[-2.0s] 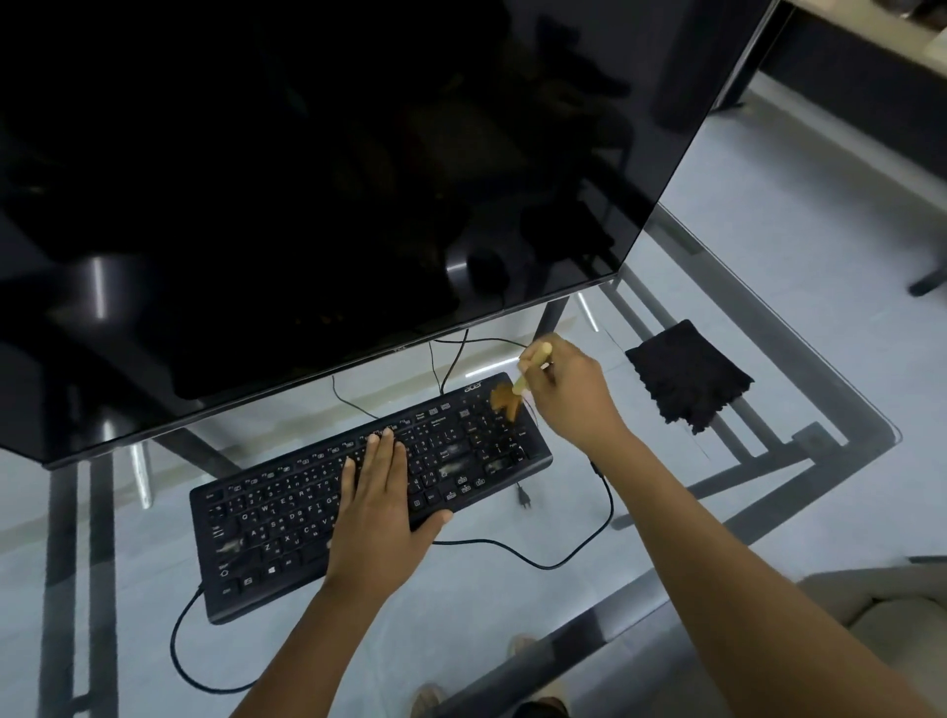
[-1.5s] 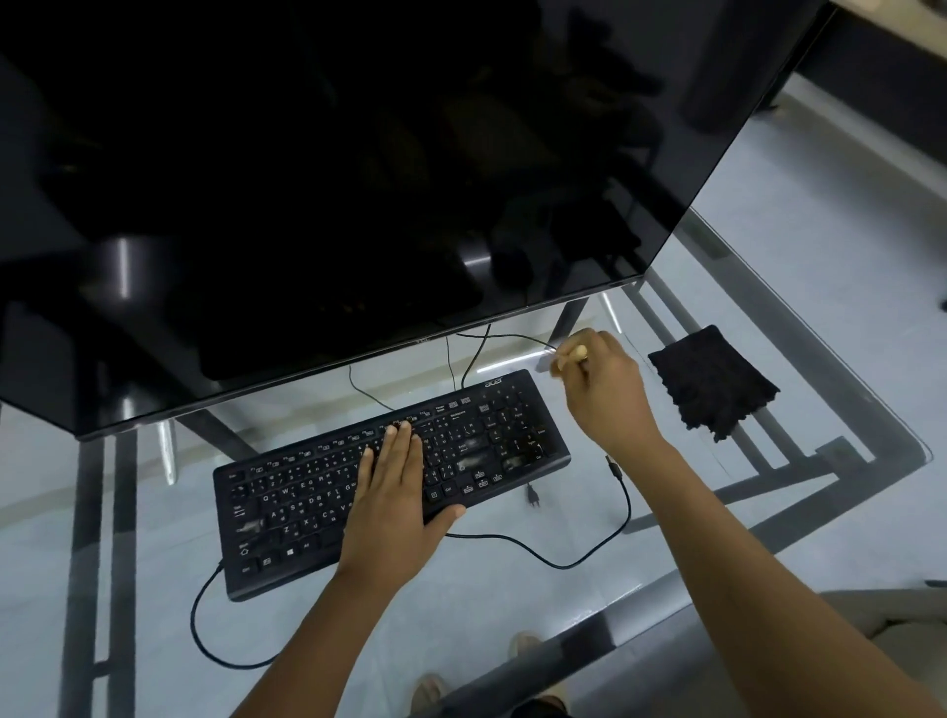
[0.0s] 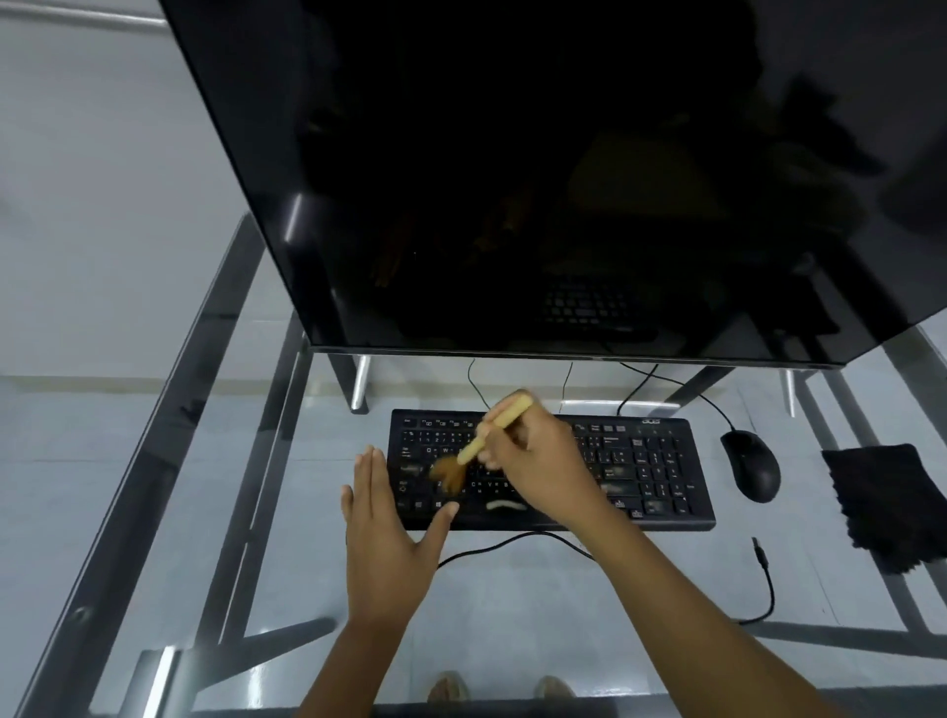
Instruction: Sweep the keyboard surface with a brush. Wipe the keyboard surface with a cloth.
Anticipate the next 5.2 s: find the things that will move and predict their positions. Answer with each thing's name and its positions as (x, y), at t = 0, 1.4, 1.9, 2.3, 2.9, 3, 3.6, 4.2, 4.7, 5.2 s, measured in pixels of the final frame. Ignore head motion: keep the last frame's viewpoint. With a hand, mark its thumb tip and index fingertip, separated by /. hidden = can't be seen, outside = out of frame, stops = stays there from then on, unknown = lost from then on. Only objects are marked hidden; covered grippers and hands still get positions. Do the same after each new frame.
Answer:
small brush with yellow handle: (481, 440) (414, 417) (469, 434) (511, 418) (506, 416) (496, 436) (855, 471) (823, 486) (851, 527) (851, 527)
black cleaning cloth: (891, 503) (891, 503) (891, 503) (891, 503) (891, 503) (891, 503) (891, 503) (891, 503) (878, 505) outside
left hand: (452, 500)/(378, 449) (452, 515)/(372, 455) (454, 518)/(374, 455) (453, 518)/(376, 455) (452, 516)/(377, 455) (451, 517)/(378, 456) (727, 473)/(684, 398) (859, 496)/(834, 440) (885, 483)/(850, 440) outside
right hand: (486, 424)/(487, 424) (422, 408)/(420, 409) (474, 420)/(472, 422) (516, 410)/(510, 413) (517, 400)/(512, 400) (509, 414)/(505, 415) (861, 497)/(880, 515) (821, 516)/(838, 525) (913, 487)/(944, 475) outside

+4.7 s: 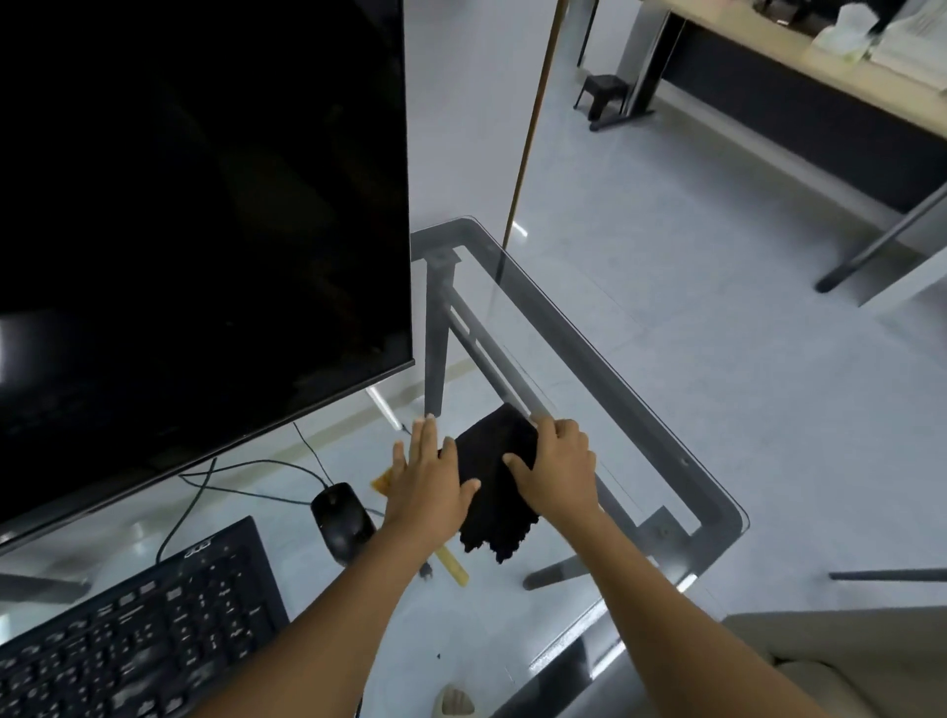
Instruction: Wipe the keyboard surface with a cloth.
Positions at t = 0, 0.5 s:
black cleaning cloth: (496, 480) (471, 456)
left hand: (475, 468)/(448, 432) (469, 435)/(461, 422)
right hand: (509, 451)/(535, 421) (468, 463)/(462, 423)

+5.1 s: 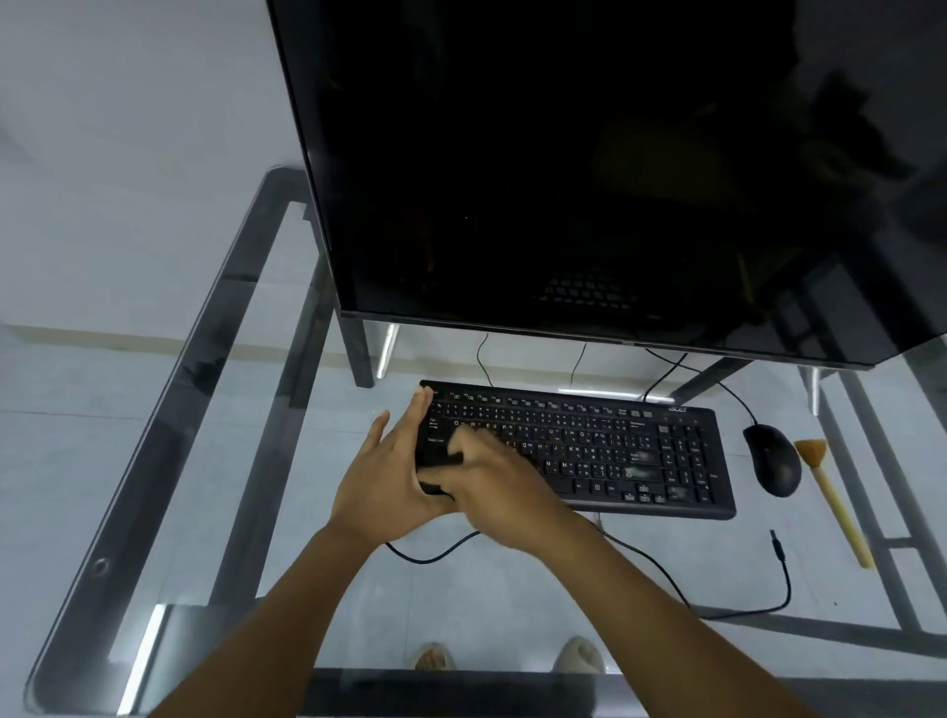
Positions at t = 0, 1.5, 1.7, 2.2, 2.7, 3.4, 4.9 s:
black cleaning cloth: (434, 477) (469, 389) (444, 400) (436, 423) (453, 450) (504, 463) (505, 392)
right hand: (439, 489)/(422, 472) (484, 394)/(475, 372) (462, 404)/(452, 378) (437, 437)/(432, 413) (463, 464)/(445, 434) (484, 459)/(495, 455) (515, 406)/(512, 375)

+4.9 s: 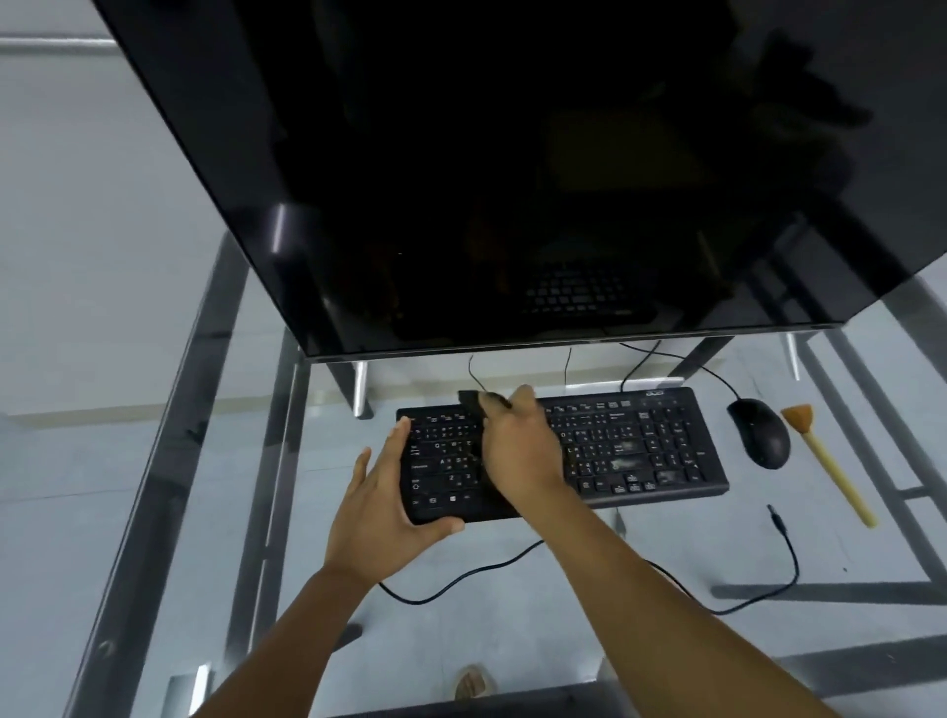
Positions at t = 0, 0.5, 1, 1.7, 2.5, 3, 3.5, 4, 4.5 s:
black cleaning cloth: (478, 410) (453, 405) (443, 486) (462, 491) (501, 499) (554, 491) (637, 477) (671, 501) (663, 500)
left hand: (468, 518)/(403, 415) (464, 516)/(392, 413) (467, 519)/(395, 413) (462, 516)/(389, 413) (489, 432)/(480, 388) (525, 434)/(518, 399) (549, 435)/(536, 396) (567, 440)/(551, 397) (567, 438)/(551, 396)
right hand: (489, 423)/(482, 391) (469, 404)/(456, 380) (457, 484)/(424, 471) (468, 472)/(442, 450) (484, 502)/(498, 489) (549, 503)/(546, 483) (631, 514)/(633, 465) (687, 495)/(688, 467) (678, 496)/(672, 454)

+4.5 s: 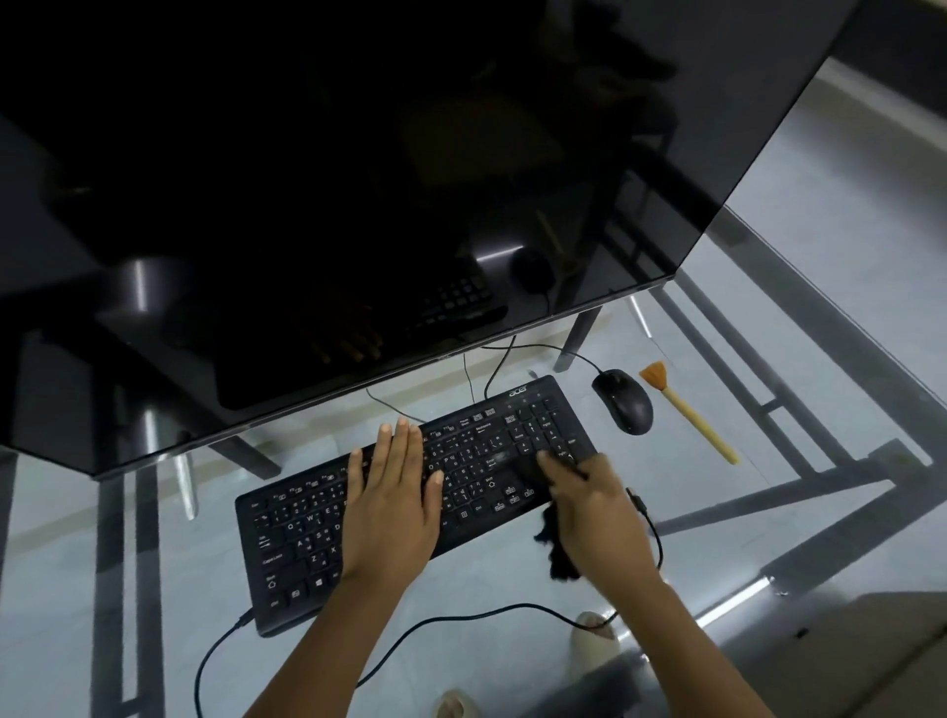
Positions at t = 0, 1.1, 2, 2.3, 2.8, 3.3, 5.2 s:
black cleaning cloth: (546, 503) (562, 484) (547, 420) (526, 407) (537, 393) (478, 431) (406, 552)
left hand: (433, 472)/(411, 429) (466, 469)/(449, 423) (480, 478)/(450, 422) (477, 477)/(448, 422) (478, 478)/(447, 422) (479, 483)/(425, 417) (386, 592)/(324, 456)
right hand: (559, 494)/(545, 453) (574, 453)/(571, 420) (559, 408)/(553, 387) (543, 407)/(530, 383) (558, 388)/(550, 367) (498, 425)/(471, 400) (385, 546)/(393, 509)

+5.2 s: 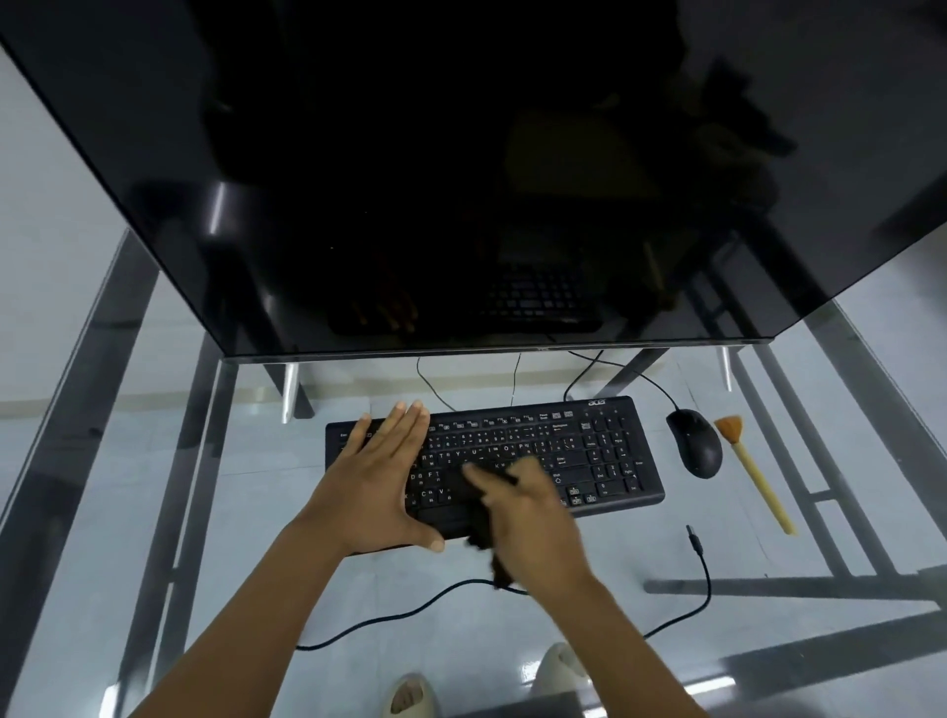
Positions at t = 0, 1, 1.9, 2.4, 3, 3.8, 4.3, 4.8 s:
black cleaning cloth: (476, 511) (634, 495) (626, 485) (572, 417) (417, 441) (411, 481) (390, 526) (505, 466)
left hand: (452, 540)/(426, 401) (564, 504)/(522, 403) (565, 520)/(518, 421) (559, 520)/(518, 412) (394, 529)/(338, 409) (373, 562)/(312, 417) (378, 543)/(317, 413) (466, 477)/(448, 419)
right hand: (464, 498)/(469, 470) (656, 459)/(650, 433) (648, 440)/(645, 417) (589, 418)/(577, 399) (442, 448)/(418, 407) (404, 496)/(401, 482) (406, 531)/(383, 482) (519, 460)/(518, 426)

